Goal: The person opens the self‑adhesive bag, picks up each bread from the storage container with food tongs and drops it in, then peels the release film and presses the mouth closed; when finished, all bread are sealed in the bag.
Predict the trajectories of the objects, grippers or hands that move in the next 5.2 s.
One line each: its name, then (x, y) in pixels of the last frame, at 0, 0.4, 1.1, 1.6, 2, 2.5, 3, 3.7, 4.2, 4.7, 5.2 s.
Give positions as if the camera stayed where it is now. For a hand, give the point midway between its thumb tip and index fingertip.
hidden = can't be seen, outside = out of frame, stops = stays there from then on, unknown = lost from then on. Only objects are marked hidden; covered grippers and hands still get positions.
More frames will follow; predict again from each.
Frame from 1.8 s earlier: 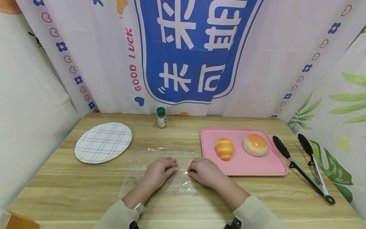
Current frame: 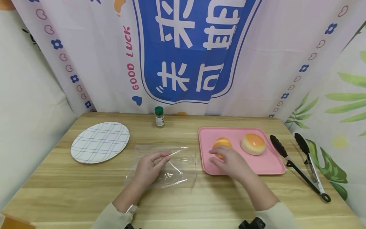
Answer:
round bread bun: (253, 144) (253, 144) (253, 144) (253, 144) (253, 144) (252, 143) (249, 138) (214, 156) (195, 164) (177, 167) (174, 169)
black and steel food tongs: (302, 166) (302, 166) (299, 163) (292, 159) (282, 161) (280, 160) (279, 158) (251, 166) (231, 168) (205, 167) (199, 168)
left hand: (166, 156) (166, 156) (166, 156) (166, 156) (166, 156) (166, 156) (166, 156) (166, 156) (167, 157) (171, 159) (174, 160)
right hand: (205, 155) (264, 149) (295, 159) (287, 156) (274, 160) (274, 160) (272, 158) (245, 168) (224, 170) (200, 170) (194, 171)

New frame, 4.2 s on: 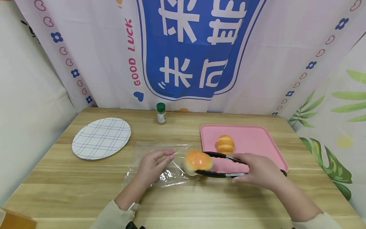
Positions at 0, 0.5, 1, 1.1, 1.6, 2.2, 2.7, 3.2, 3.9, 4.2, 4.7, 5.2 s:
round bread bun: (198, 163) (179, 166) (176, 167) (176, 167) (178, 167) hidden hidden (152, 163) (147, 169) (146, 169) (143, 166) (143, 166)
black and steel food tongs: (235, 167) (209, 166) (203, 167) (203, 168) (206, 167) (197, 168) (193, 169) (193, 169) (187, 172) (186, 172) (186, 172) (197, 168)
left hand: (169, 155) (173, 157) (176, 158) (177, 158) (176, 161) (179, 161) (180, 160) (181, 161) (182, 162) (182, 162) (179, 161) (176, 160)
right hand: (227, 169) (203, 168) (197, 169) (197, 169) (198, 168) (190, 169) (188, 170) (186, 170) (180, 170) (180, 170) (180, 170) (190, 167)

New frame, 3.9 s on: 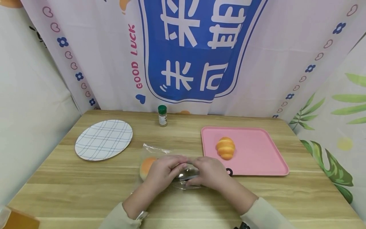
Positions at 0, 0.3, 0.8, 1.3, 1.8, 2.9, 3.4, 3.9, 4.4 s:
striped croissant: (225, 148) (225, 148) (225, 148) (225, 148) (225, 148) (225, 148) (225, 147) (221, 153) (203, 168)
black and steel food tongs: (188, 173) (187, 173) (186, 173) (197, 168) (216, 168) (257, 158) (256, 158) (257, 166) (242, 174)
left hand: (183, 163) (183, 163) (180, 162) (177, 161) (174, 160) stops
right hand: (181, 171) (181, 171) (181, 171) (191, 168) (210, 168) (250, 158) (249, 159) (249, 167) (234, 175)

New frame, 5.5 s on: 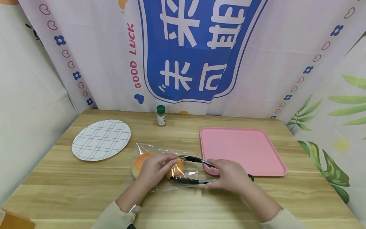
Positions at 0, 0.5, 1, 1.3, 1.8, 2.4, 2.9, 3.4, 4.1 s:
black and steel food tongs: (207, 172) (205, 172) (214, 170) (237, 167) (282, 159) (302, 162) (302, 163) (305, 167) (305, 167)
right hand: (201, 174) (199, 172) (208, 171) (230, 167) (276, 157) (298, 158) (300, 159) (273, 155) (189, 176)

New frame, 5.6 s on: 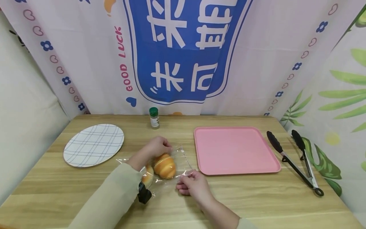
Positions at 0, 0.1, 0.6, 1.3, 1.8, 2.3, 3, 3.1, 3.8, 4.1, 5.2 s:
clear self-adhesive plastic bag: (158, 170) (159, 170) (161, 167) (175, 155) (175, 157) (177, 159) (177, 158) (177, 158) (175, 161) stops
round bread bun: (146, 176) (146, 175) (150, 182) (168, 173) (173, 172) (174, 175) stops
striped croissant: (165, 167) (164, 167) (167, 157) (174, 162) (176, 152) (178, 157) (178, 159) (177, 159) (172, 160) (173, 163) (174, 164)
thin release film strip: hidden hidden hidden hidden hidden hidden (179, 134) (180, 133) (194, 135) stops
left hand: (167, 149) (166, 149) (150, 136) (154, 142) (142, 141) (142, 143) (146, 141) (146, 139) (149, 139) stops
right hand: (175, 177) (175, 176) (187, 161) (191, 148) (202, 142) (202, 143) (204, 143) (204, 142) (157, 140) (149, 135) (150, 136)

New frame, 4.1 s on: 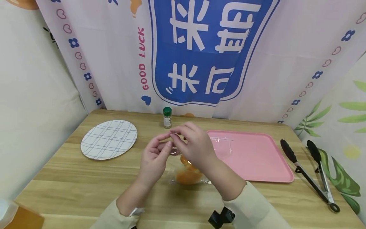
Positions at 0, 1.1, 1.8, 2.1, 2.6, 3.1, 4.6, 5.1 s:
striped croissant: (189, 163) (189, 165) (189, 165) (189, 165) (189, 165) (192, 162) (194, 159) (194, 158)
thin release film strip: (210, 138) (211, 138) (212, 140) hidden hidden hidden (219, 133) (235, 134)
left hand: (167, 139) (168, 140) (168, 140) (168, 139) (167, 140) (164, 136) (161, 135) (160, 134)
right hand: (166, 134) (167, 135) (169, 136) (169, 136) (170, 139) (179, 137) (230, 135) (251, 137)

